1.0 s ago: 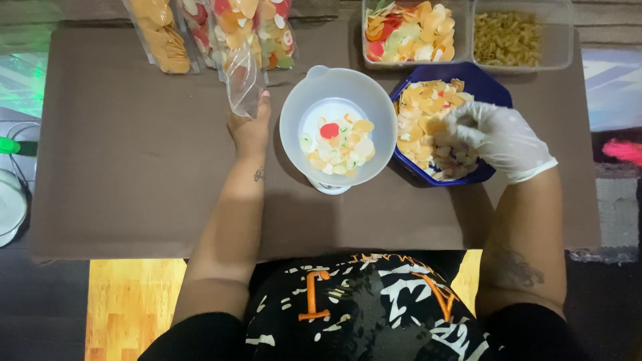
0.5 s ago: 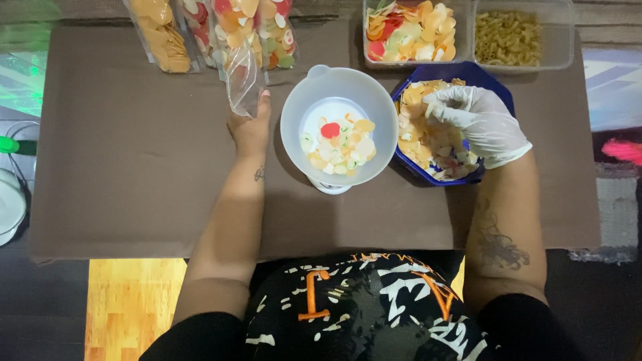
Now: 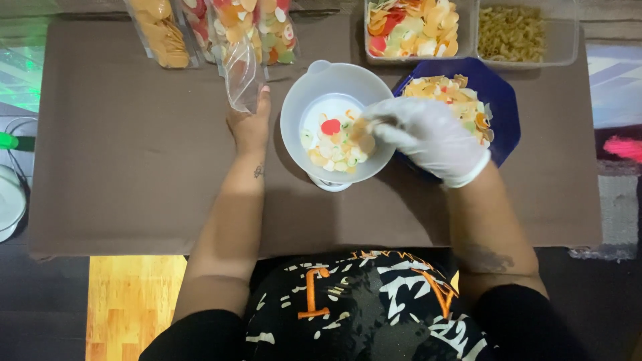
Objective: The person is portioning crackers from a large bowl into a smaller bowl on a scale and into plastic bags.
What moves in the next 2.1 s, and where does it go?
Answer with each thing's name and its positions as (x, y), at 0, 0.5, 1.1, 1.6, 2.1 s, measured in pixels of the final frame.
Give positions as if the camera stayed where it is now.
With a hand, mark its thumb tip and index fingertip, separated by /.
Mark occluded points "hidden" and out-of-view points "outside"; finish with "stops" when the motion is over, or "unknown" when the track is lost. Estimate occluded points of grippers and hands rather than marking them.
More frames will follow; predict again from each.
left hand: (267, 80)/(249, 77) (263, 88)/(255, 86) (264, 87)/(248, 83) (267, 81)/(251, 76) (263, 89)/(259, 87)
right hand: (370, 129)/(362, 115) (392, 116)/(387, 95) (421, 141)/(422, 128) (430, 126)/(440, 119) (427, 134)/(436, 138)

